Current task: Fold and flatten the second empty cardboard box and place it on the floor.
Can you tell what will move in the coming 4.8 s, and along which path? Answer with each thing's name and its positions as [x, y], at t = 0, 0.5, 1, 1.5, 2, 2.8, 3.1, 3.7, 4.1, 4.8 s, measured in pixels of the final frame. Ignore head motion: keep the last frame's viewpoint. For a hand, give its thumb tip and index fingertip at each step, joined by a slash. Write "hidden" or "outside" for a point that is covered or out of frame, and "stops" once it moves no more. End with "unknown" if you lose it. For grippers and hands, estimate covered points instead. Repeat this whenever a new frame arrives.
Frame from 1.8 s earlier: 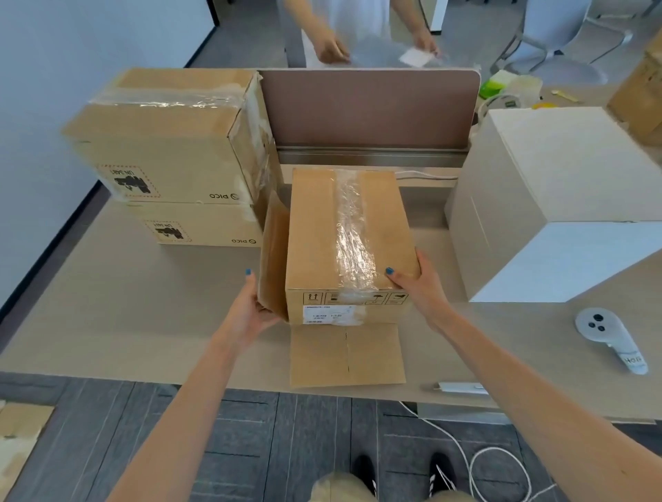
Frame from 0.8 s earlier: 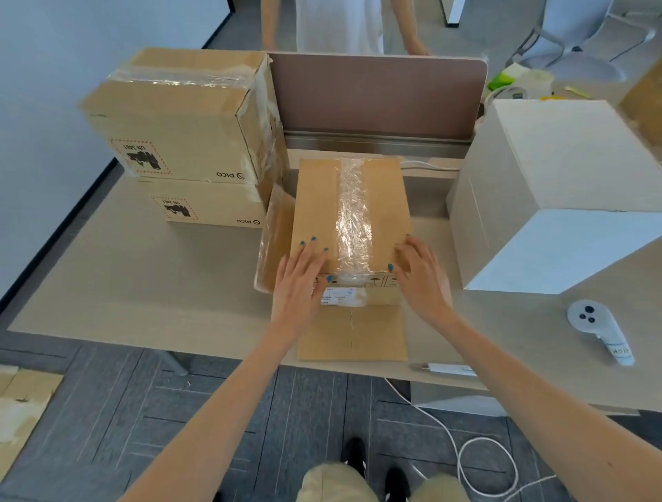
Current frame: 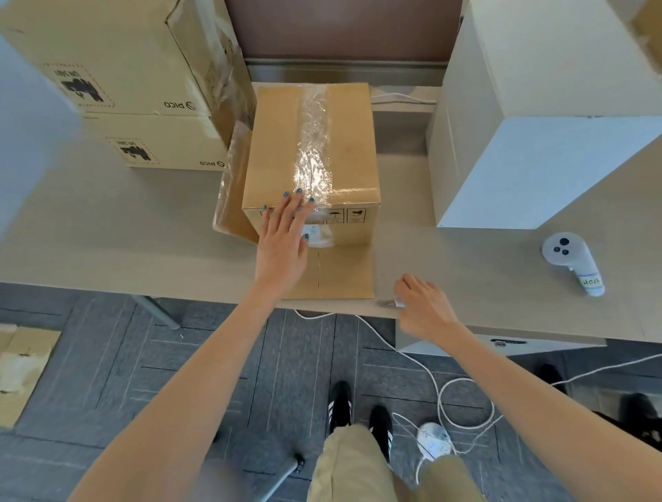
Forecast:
brown cardboard box with shipping label: [310, 174] [310, 174] [325, 168] [325, 169] [326, 170] [324, 171] [322, 171] [328, 184] [327, 188] [317, 204]
white utility knife: [399, 303] [388, 281] [353, 227] [343, 217] [342, 207] [358, 212] [346, 173] [338, 90] [334, 65] [332, 86]
left hand: [299, 237]/[309, 200] [299, 234]/[313, 196] [296, 207]/[304, 178] [294, 202]/[298, 180] [292, 201]/[299, 182] [286, 203]/[293, 182] [293, 185]/[296, 171] [304, 106]/[297, 92] [306, 89]/[302, 84] [307, 105]/[304, 100]
right hand: [408, 309]/[399, 294] [394, 282]/[390, 276] [356, 231]/[355, 224] [342, 220]/[343, 218] [358, 232]/[346, 217] [371, 219]/[369, 217] [350, 177]/[353, 173] [341, 95]/[342, 91] [335, 70]/[335, 71] [342, 77]/[337, 90]

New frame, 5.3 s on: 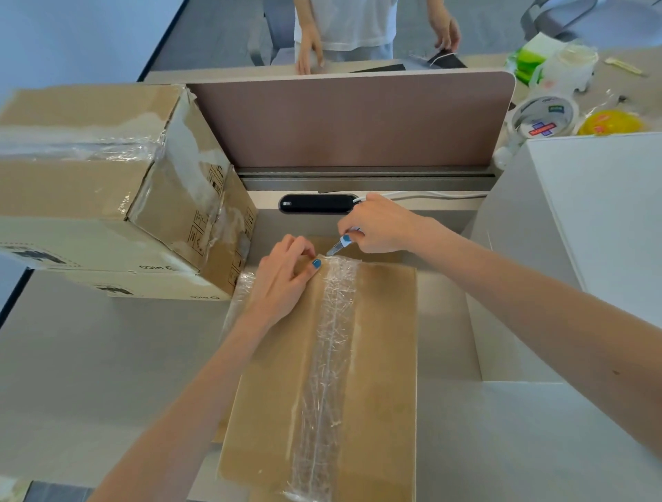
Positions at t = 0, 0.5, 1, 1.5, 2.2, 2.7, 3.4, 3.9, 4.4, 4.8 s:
brown cardboard box with shipping label: [326, 373] [321, 377] [319, 376] [325, 367] [361, 325] [360, 324] [360, 327] [357, 327] [355, 342] [356, 344]
white utility knife: [341, 244] [347, 250] [356, 253] [357, 238] [354, 222] [346, 222] [348, 282] [362, 372] [364, 373] [369, 397]
left hand: [314, 263]/[313, 259] [311, 266]/[315, 261] [312, 264]/[315, 261] [313, 255]/[313, 253] [310, 229]/[315, 217] [324, 267]/[328, 238] [325, 266]/[328, 241] [327, 265]/[329, 238] [334, 373]/[338, 324] [332, 411]/[332, 358]
right hand: [352, 227]/[346, 238] [363, 235]/[357, 244] [369, 241]/[361, 244] [370, 228]/[368, 227] [368, 220]/[368, 230] [363, 229]/[353, 231] [356, 283]/[360, 287] [379, 360]/[385, 378] [386, 367]/[389, 384] [377, 386]/[386, 394]

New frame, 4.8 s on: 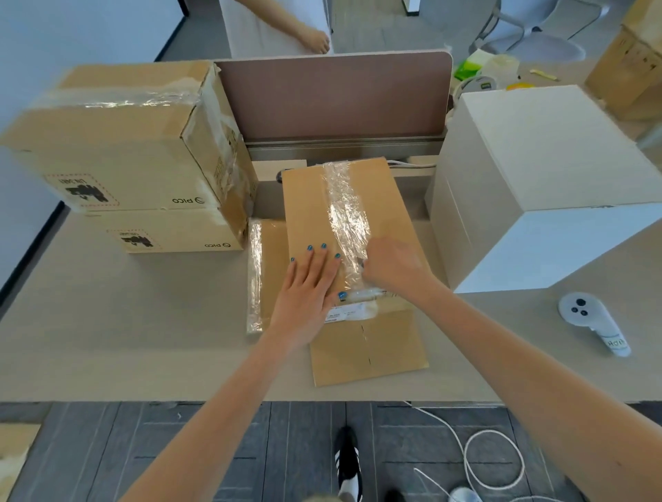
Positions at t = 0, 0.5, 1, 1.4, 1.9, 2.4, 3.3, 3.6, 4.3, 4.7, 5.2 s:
brown cardboard box with shipping label: [350, 250] [352, 251] [344, 246] [345, 253] [345, 253] [345, 253] [344, 245] [345, 247] [327, 244] [329, 244] [342, 241]
white utility knife: [362, 263] [371, 293] [375, 297] [424, 351] [450, 387] [455, 383] stops
left hand: [334, 289]/[332, 258] [337, 288]/[332, 254] [323, 286]/[323, 249] [338, 318]/[352, 284] [343, 324]/[353, 286] [349, 312]/[353, 288] [351, 266]/[302, 234] [346, 253]/[310, 228] [245, 261]/[240, 248] [312, 259]/[293, 233] [289, 250]/[280, 220]
right hand: [368, 261]/[375, 265] [384, 295]/[386, 298] [387, 295]/[388, 291] [432, 346]/[434, 349] [471, 392]/[453, 373] [448, 364]/[449, 349] [396, 293]/[377, 252] [396, 294]/[376, 251] [329, 265]/[371, 231] [347, 239]/[375, 221] [404, 214]/[402, 195]

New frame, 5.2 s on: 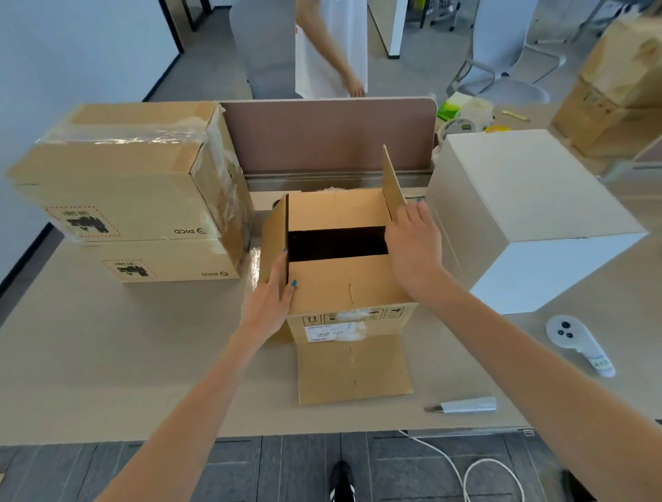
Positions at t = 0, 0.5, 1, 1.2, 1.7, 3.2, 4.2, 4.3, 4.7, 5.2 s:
brown cardboard box with shipping label: [341, 269] [339, 268] [334, 266] [335, 264] [338, 259] [339, 275] [339, 277] [339, 277] [339, 277] [337, 254]
left hand: [291, 279]/[282, 249] [268, 280]/[271, 258] [274, 279]/[277, 255] [277, 279]/[278, 259] [306, 277]/[306, 255] [310, 340]/[314, 312] [311, 297]/[314, 280] [311, 288]/[314, 270] [300, 243]/[303, 223] [299, 158]/[302, 148]
right hand: [400, 244]/[398, 226] [377, 273]/[397, 247] [385, 278]/[398, 250] [385, 277]/[398, 250] [362, 271]/[364, 248] [363, 331]/[360, 309] [361, 289]/[356, 278] [360, 279]/[354, 265] [360, 232]/[355, 216] [361, 156]/[355, 144]

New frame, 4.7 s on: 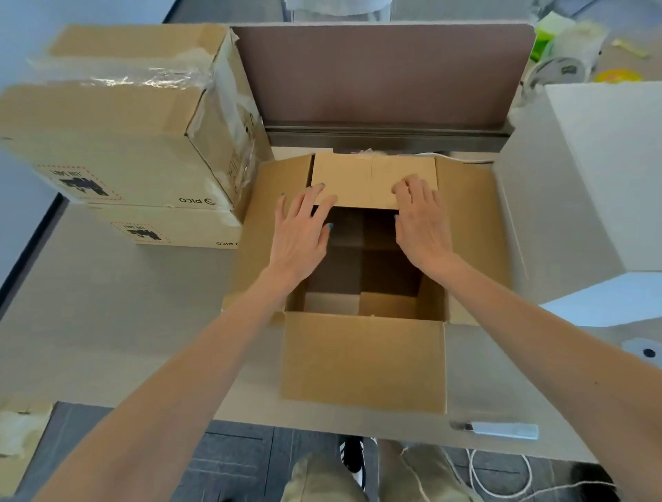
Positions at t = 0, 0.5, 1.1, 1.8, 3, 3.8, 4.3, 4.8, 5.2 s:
brown cardboard box with shipping label: [367, 264] [368, 242] [365, 256] [364, 271] [378, 242] [380, 222] [351, 213] [336, 211] [337, 221]
left hand: [325, 224]/[330, 199] [331, 113]/[336, 98] [330, 173]/[331, 140] [326, 175]/[335, 163] [299, 80]/[303, 63] outside outside outside outside
right hand: [401, 215]/[396, 194] [414, 113]/[408, 96] [402, 167]/[403, 138] [409, 171]/[405, 169] [399, 111]/[396, 108] [334, 59]/[382, 4] [390, 43]/[397, 8] [424, 40]/outside outside

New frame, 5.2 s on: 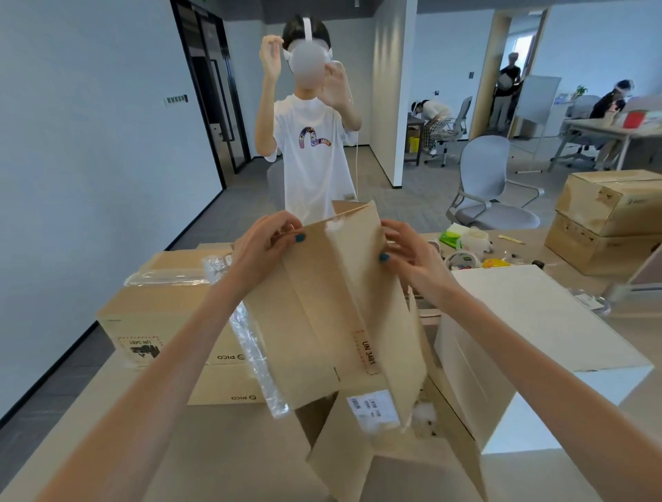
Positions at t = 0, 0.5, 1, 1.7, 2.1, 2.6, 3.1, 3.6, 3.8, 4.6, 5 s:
brown cardboard box with shipping label: [346, 352] [341, 363] [371, 414] outside outside [360, 441] [353, 430] [354, 433] [354, 432] [354, 434] [355, 441]
left hand: [295, 235]/[300, 233] [306, 232]/[315, 233] [344, 241]/[347, 239] [327, 355]/[359, 350] [341, 349]/[358, 340] [339, 321]/[344, 319] [330, 334]/[332, 332] [333, 360]/[334, 345] [337, 367]/[334, 350] [338, 363]/[334, 344] [327, 406]/[323, 383]
right hand: [381, 255]/[377, 224] [385, 216]/[385, 215] [461, 249]/[468, 252] [491, 364]/[490, 368] [435, 346]/[444, 362] [385, 328]/[391, 332] [378, 338]/[371, 326] [370, 358]/[370, 349] [362, 368]/[366, 353] [362, 363]/[367, 347] [368, 403]/[370, 382]

